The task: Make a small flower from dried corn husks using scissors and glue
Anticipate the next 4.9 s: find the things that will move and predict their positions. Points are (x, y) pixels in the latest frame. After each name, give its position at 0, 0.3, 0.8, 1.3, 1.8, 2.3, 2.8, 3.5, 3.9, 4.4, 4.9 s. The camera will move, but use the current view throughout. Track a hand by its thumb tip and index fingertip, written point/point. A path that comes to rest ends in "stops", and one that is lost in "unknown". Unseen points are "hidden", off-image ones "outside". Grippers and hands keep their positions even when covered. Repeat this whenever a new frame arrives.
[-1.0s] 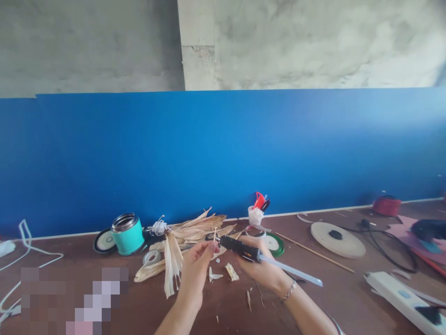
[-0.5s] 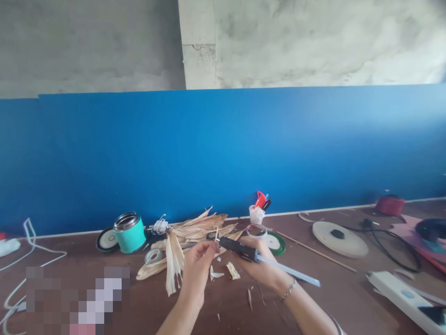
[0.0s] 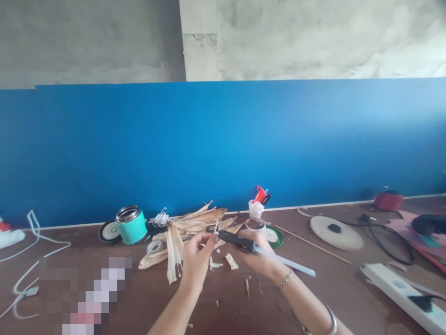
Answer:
black hot glue gun: (239, 241) (239, 241) (238, 242) (237, 242) (238, 242) (238, 242) (238, 234) (232, 225) (232, 226) (244, 237) (239, 239)
left hand: (217, 233)/(217, 240) (217, 233)/(217, 240) (217, 233)/(218, 239) (216, 233)/(218, 240) (217, 234)/(218, 240) (216, 234)/(218, 241) (214, 231)/(216, 237) (222, 240)/(218, 250) (222, 241)/(219, 248) (213, 231)/(212, 238) (215, 233)/(213, 240)

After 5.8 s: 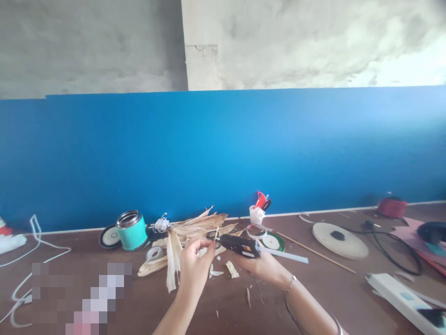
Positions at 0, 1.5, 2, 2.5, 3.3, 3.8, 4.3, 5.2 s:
black hot glue gun: (241, 246) (242, 246) (242, 246) (238, 248) (303, 253) stops
thin rolled corn husk stick: (217, 234) (217, 235) (217, 235) (217, 236) (218, 235) (220, 234) (202, 225) (205, 226)
small corn husk petal: (218, 273) (218, 273) (218, 273) (218, 273) (218, 273) (218, 273) (218, 273) (215, 260)
left hand: (215, 240)/(214, 249) (215, 241)/(215, 249) (215, 242)/(215, 250) (216, 241)/(216, 250) (220, 242)/(218, 245) (219, 241)/(220, 247) (204, 232)/(205, 235) (206, 233)/(206, 235)
right hand: (232, 255)/(240, 261) (234, 256)/(237, 261) (236, 257)/(237, 256) (236, 256)/(237, 259) (323, 265)/(307, 250) (240, 285)/(226, 263) unknown

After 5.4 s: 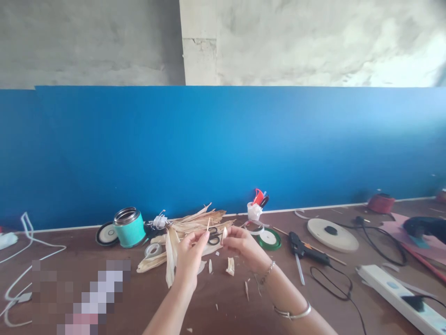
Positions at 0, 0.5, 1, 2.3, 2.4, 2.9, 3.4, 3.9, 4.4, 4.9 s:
thin rolled corn husk stick: (208, 224) (215, 228) (215, 229) (222, 231) (221, 231) (222, 231) (211, 224) (213, 226) stops
left hand: (209, 231)/(208, 233) (215, 235)/(216, 237) (218, 236)/(218, 240) (222, 240)/(222, 240) (221, 239)/(221, 240) (222, 239)/(222, 242) (211, 232)/(212, 236) (214, 233)/(214, 237) stops
right hand: (221, 243)/(221, 242) (220, 234)/(224, 243) (222, 240)/(222, 239) (225, 237)/(230, 233) (225, 240)/(230, 235) (229, 233)/(232, 238) (226, 234)/(230, 238) (224, 235)/(228, 238) stops

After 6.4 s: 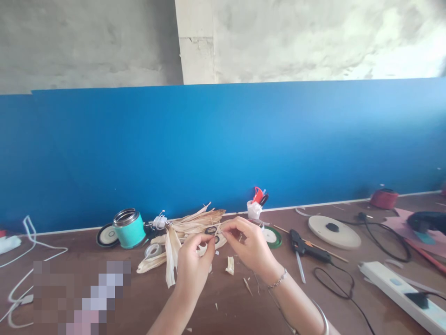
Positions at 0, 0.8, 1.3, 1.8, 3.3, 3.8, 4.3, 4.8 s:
small corn husk petal: (220, 229) (223, 235) (222, 233) (223, 233) (220, 233) (219, 236) stops
right hand: (226, 232)/(221, 235) (227, 237)/(227, 239) (226, 237)/(223, 235) (224, 239)/(223, 237) (223, 229)/(224, 236) (223, 228)/(226, 229) stops

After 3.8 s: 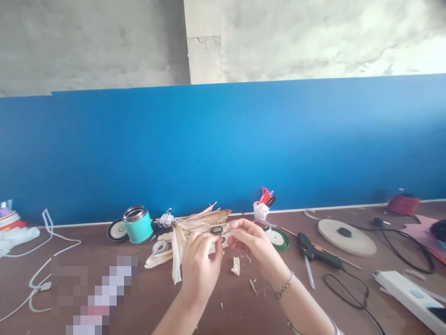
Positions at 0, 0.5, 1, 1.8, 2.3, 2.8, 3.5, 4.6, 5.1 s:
left hand: (215, 241)/(222, 243) (216, 242)/(223, 246) (216, 241)/(220, 245) (220, 241)/(224, 245) (219, 244)/(226, 245) (220, 244)/(226, 245) (226, 243)/(225, 251) (224, 239)/(227, 245) (225, 246)/(225, 246)
right hand: (231, 229)/(233, 230) (230, 229)/(235, 229) (229, 229)/(233, 227) (228, 235)/(230, 239) (232, 239)/(234, 245) (232, 239)/(235, 239) (238, 228)/(236, 231) (231, 235)/(233, 238) (229, 242)/(233, 247)

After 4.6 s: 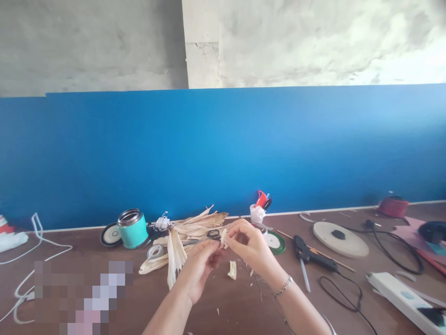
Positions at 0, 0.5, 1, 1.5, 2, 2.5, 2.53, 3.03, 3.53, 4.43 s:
thin rolled corn husk stick: (222, 241) (222, 243) (222, 242) (223, 242) (222, 241) (221, 236) (221, 236) (224, 237) (232, 231) (239, 223)
small corn husk petal: (224, 236) (223, 243) (224, 241) (225, 245) (225, 244) (226, 231) (226, 231) (228, 233) (236, 228) (242, 220)
left hand: (220, 242)/(223, 248) (222, 249)/(221, 249) (218, 241)/(221, 247) (221, 243)/(220, 251) (221, 240)/(221, 248) (218, 239)/(221, 245) (218, 239)/(221, 245) (219, 240)/(222, 244) (205, 233)/(208, 250) (237, 260)/(233, 269)
right hand: (227, 238)/(229, 242) (226, 245)/(229, 250) (229, 245)/(229, 246) (228, 240)/(231, 241) (227, 239)/(234, 240) (220, 239)/(224, 244) (220, 238)/(224, 245) (222, 237)/(227, 247) (231, 232)/(237, 241) (238, 224)/(242, 232)

